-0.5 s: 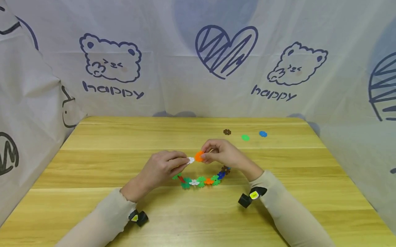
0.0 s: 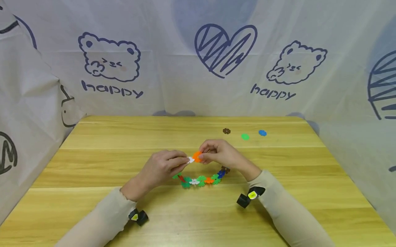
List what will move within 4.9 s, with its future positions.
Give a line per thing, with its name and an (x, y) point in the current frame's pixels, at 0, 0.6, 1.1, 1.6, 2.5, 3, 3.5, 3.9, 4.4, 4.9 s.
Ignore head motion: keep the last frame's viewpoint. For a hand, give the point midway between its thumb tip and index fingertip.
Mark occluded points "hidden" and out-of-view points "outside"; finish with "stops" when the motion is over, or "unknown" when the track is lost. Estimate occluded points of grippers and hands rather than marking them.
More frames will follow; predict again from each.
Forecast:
multicolored chain of snowflake discs: (187, 183) (188, 186) (191, 186) (192, 188) (190, 191) stops
orange snowflake disc: (198, 156) (196, 158) (196, 158) (193, 160) (189, 161) stops
right hand: (198, 154) (197, 155) (197, 154) (193, 157) (216, 136) (234, 129) (242, 132) (242, 133) stops

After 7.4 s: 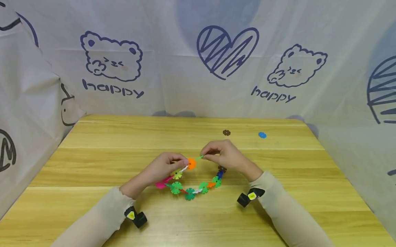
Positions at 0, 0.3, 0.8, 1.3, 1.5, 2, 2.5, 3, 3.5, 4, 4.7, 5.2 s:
multicolored chain of snowflake discs: (190, 194) (190, 193) (189, 189) (190, 191) (190, 191) (189, 195) (179, 192) (175, 189) (175, 184) (178, 184) stops
orange snowflake disc: (191, 163) (191, 163) (191, 162) (190, 164) (190, 165) (186, 164) (182, 166) (181, 164) (183, 160) (187, 159) stops
green snowflake disc: (202, 157) (199, 159) (197, 159) (196, 161) (195, 162) (192, 162) (189, 162) (188, 161) (191, 157) (195, 156) stops
right hand: (201, 155) (200, 156) (199, 158) (197, 160) (197, 160) (193, 160) (205, 145) (221, 134) (224, 131) (223, 132) (225, 134) (226, 135)

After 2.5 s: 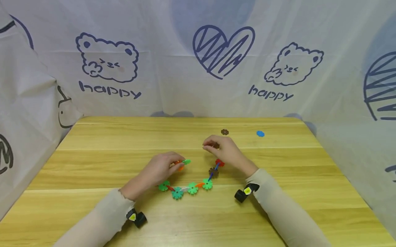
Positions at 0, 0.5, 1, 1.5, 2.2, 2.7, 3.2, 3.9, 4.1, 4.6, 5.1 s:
multicolored chain of snowflake discs: (178, 193) (173, 190) (174, 184) (176, 184) (177, 184) (178, 184) (178, 185) (178, 185) (178, 185) (180, 184) (180, 182)
orange snowflake disc: (180, 166) (179, 164) (181, 160) (185, 160) (186, 160) (186, 160) (186, 159) (187, 158) (186, 157) (186, 156) hidden
green snowflake disc: (187, 162) (186, 161) (189, 157) (193, 156) (194, 157) (194, 156) (194, 156) (194, 155) (194, 155) (196, 154) (198, 154)
brown snowflake disc: (225, 132) (225, 132) (224, 131) (224, 131) (225, 134) (225, 136) (222, 138) (217, 140) (212, 143) (207, 150) (205, 152)
left hand: (184, 161) (183, 160) (187, 156) (189, 155) (190, 156) (191, 156) (191, 155) stops
right hand: (202, 145) (219, 134) (222, 131) (221, 131) (223, 133) (224, 134) (222, 135) (216, 138) (212, 140) (207, 147) (205, 149)

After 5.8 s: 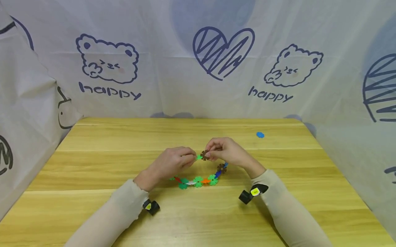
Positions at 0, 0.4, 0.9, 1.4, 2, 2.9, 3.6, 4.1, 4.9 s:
multicolored chain of snowflake discs: (184, 184) (184, 184) (184, 183) (185, 189) (183, 192) (179, 192) stops
orange snowflake disc: hidden hidden (187, 155) (185, 166) (183, 167) (180, 168) stops
green snowflake disc: (200, 157) (200, 157) (199, 157) (194, 161) (190, 162) stops
brown snowflake disc: (205, 155) (203, 155) (202, 155) (198, 157) (197, 160) stops
right hand: (205, 152) (203, 153) (203, 152) (199, 154) (216, 141) (251, 129) (255, 132) (256, 133) (250, 132)

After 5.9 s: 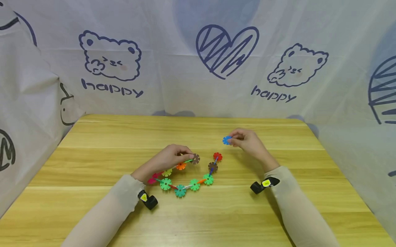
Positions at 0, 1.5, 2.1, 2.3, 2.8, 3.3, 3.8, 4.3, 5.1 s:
blue snowflake disc: (227, 141) (204, 153) (202, 152) (201, 153) (202, 152) (200, 154) (198, 151) (196, 151) (198, 154)
right hand: (226, 139) (205, 151) (204, 152) (203, 152) (203, 151) (201, 152) (212, 142) (217, 148) (214, 151)

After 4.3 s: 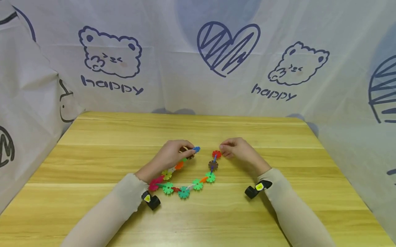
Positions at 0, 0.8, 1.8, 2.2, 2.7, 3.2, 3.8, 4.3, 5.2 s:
multicolored chain of snowflake discs: (184, 192) (180, 193) (173, 185) (172, 184) (173, 183) (176, 182) (180, 184) (195, 186) (212, 159)
orange snowflake disc: (179, 165) (180, 167) hidden hidden hidden hidden (185, 159) (185, 160) (188, 146)
green snowflake disc: (184, 160) hidden hidden hidden hidden hidden (192, 155) (191, 155) (188, 137)
brown snowflake disc: (189, 154) (192, 156) hidden hidden hidden hidden (199, 152) (196, 149) (187, 130)
blue snowflake disc: (196, 149) (199, 152) (202, 151) (203, 149) (204, 148) (204, 149) (206, 148) (200, 142) (185, 123)
left hand: (195, 151) (197, 153) (199, 151) (200, 150) (200, 150) (201, 150) (197, 148) (193, 147) (184, 132)
right hand: (218, 146) (214, 149) (211, 142) (211, 142) (209, 141) (208, 142) (211, 138) (215, 136) (217, 158)

